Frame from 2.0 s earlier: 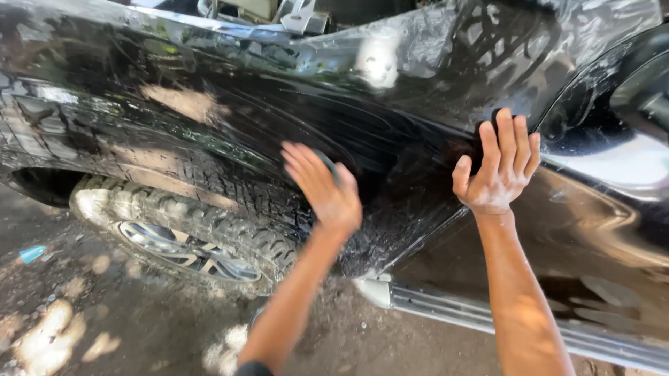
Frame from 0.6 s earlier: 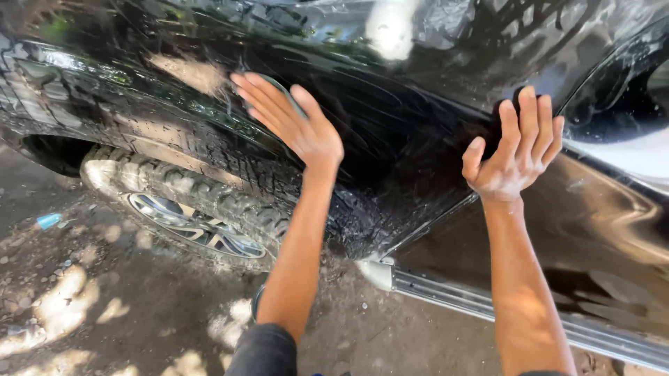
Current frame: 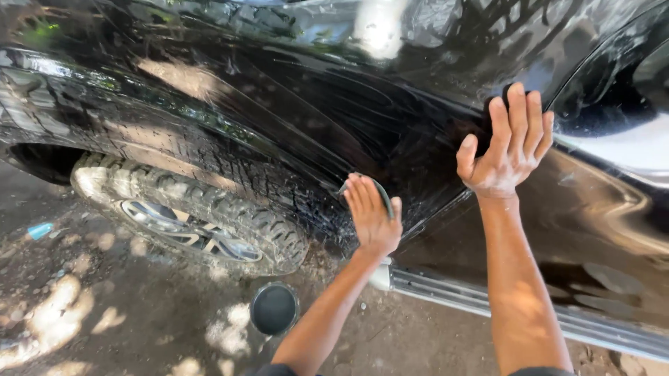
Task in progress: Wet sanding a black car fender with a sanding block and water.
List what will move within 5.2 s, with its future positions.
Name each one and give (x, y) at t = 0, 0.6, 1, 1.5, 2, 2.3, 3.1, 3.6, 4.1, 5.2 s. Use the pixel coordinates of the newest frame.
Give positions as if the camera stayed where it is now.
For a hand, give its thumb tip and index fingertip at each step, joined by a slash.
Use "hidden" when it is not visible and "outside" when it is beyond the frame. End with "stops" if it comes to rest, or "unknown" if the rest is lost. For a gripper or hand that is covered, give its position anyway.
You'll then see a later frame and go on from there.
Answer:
folded gray-green sandpaper pad: (374, 196) (243, 111) (295, 153) (256, 104) (405, 155) (248, 64) (365, 105) (472, 138) (442, 185) (376, 124)
left hand: (391, 191)/(355, 170) (260, 104)/(216, 94) (317, 143)/(278, 123) (294, 103)/(245, 92) (419, 155)/(388, 119) (274, 64)/(218, 40) (403, 112)/(355, 74) (504, 155)/(489, 109) (470, 200)/(452, 167) (413, 135)/(369, 104)
right hand: (473, 132)/(499, 100) (472, 131)/(500, 100) (474, 129)/(501, 98) (475, 129)/(503, 97) (475, 132)/(499, 100) (479, 130)/(497, 102) (533, 103)/(529, 80) (527, 108)/(521, 92) (528, 109)/(521, 95) (519, 111)/(513, 99)

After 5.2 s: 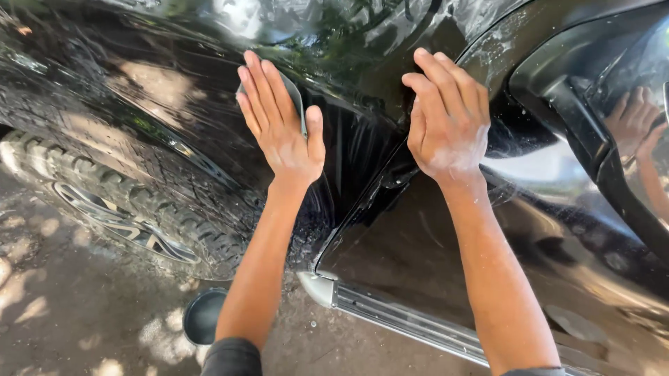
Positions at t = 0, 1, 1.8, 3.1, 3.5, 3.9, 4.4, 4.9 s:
folded gray-green sandpaper pad: (278, 100) (257, 166) (200, 255) (241, 314) (251, 318) (266, 316) (307, 310) (207, 86)
left hand: (321, 116)/(272, 79) (283, 168)/(244, 151) (209, 261)/(200, 231) (238, 313)/(237, 308) unknown
right hand: (421, 93)/(411, 78) (423, 91)/(411, 78) outside (240, 303)/(245, 309) (253, 306)/(257, 297) unknown

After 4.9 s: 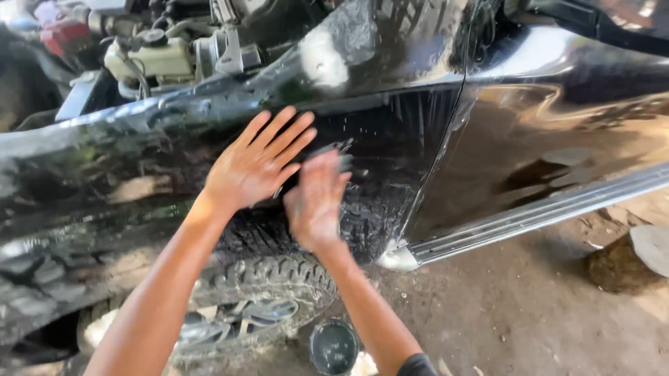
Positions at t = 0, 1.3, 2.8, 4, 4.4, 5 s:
folded gray-green sandpaper pad: (332, 165) (351, 130) (341, 186) (372, 211) (387, 199) (391, 151)
left hand: (297, 169)/(311, 130) (278, 165)/(288, 136) (272, 169)/(284, 140) (268, 169)/(280, 140) (270, 169)/(281, 142) (276, 170)/(288, 139)
right hand: (305, 195)/(328, 164) (332, 147)/(350, 115) (321, 204)/(332, 184) (345, 220)/(354, 204) (362, 212)/(373, 194) (365, 169)/(389, 152)

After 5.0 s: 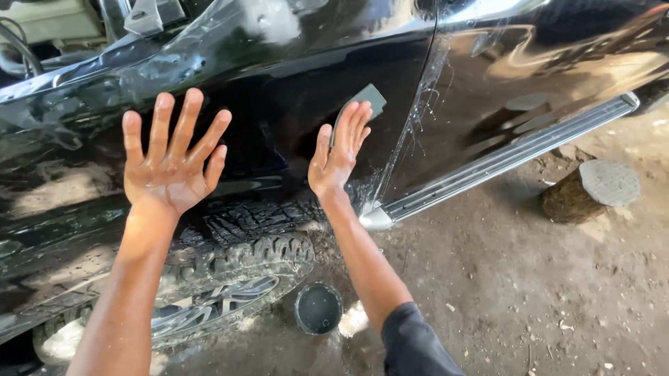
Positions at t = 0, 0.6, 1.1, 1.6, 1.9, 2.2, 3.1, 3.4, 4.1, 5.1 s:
folded gray-green sandpaper pad: (360, 111) (361, 144) (324, 159) (425, 144) (323, 91) (408, 55) (315, 82) (389, 91) (344, 121) (377, 104)
right hand: (331, 135)/(357, 111) (341, 146)/(360, 123) (315, 181)/(319, 159) (424, 153)/(440, 136) (305, 122)/(328, 92) (339, 88)/(365, 58) (283, 121)/(298, 88) (334, 119)/(356, 93) (325, 146)/(330, 124) (345, 132)/(360, 108)

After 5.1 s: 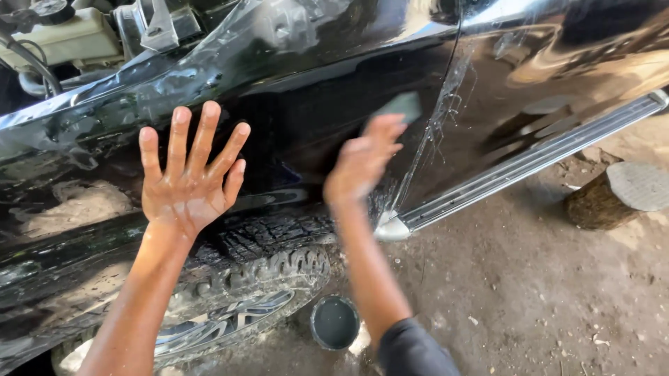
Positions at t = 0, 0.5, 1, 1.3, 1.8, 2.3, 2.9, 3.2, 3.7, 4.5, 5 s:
folded gray-green sandpaper pad: (394, 116) (296, 139) (350, 123) (332, 122) (276, 118) (255, 131) (313, 141) (296, 139) (255, 158) (405, 132) (411, 108)
left hand: (239, 163)/(246, 120) (236, 168)/(242, 126) (230, 165)/(236, 123) (234, 168)/(239, 126) (231, 169)/(230, 126) (230, 176)/(216, 134) (219, 172)/(196, 138) (217, 169)/(190, 137) (218, 172)/(191, 140) (219, 177)/(193, 144) (215, 177)/(187, 143)
right hand: (361, 146)/(376, 121) (275, 163)/(289, 130) (334, 156)/(341, 131) (359, 141)/(353, 133) (276, 152)/(296, 121) (333, 132)/(305, 132) (345, 164)/(327, 148) (316, 166)/(303, 145) (353, 125)/(332, 146) (392, 158)/(383, 141) (396, 135)/(389, 119)

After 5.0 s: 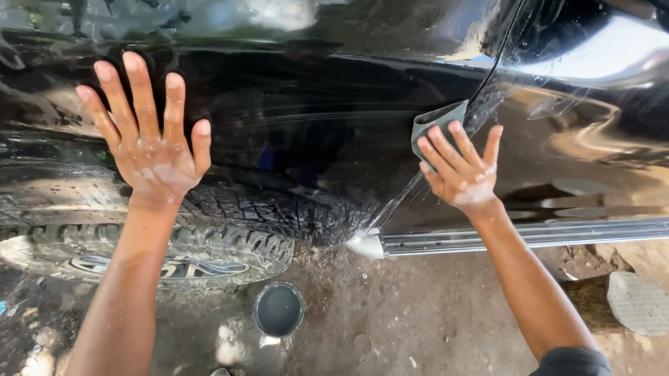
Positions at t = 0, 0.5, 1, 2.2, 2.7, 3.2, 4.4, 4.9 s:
folded gray-green sandpaper pad: (439, 132) (459, 92) (466, 87) (278, 123) (264, 141) (280, 150) (217, 132) (450, 76)
left hand: (197, 122)/(175, 75) (198, 119)/(175, 75) (202, 121)/(180, 78) (191, 121)/(152, 75) (191, 121)/(158, 74) (181, 119)/(150, 72) (182, 120)/(149, 74) (188, 125)/(152, 79)
right hand: (412, 154)/(410, 134) (403, 128)/(405, 100) (410, 116)/(417, 90) (303, 166)/(287, 141) (346, 143)/(309, 143) (325, 169)/(302, 161) (266, 163)/(237, 144) (399, 133)/(427, 104)

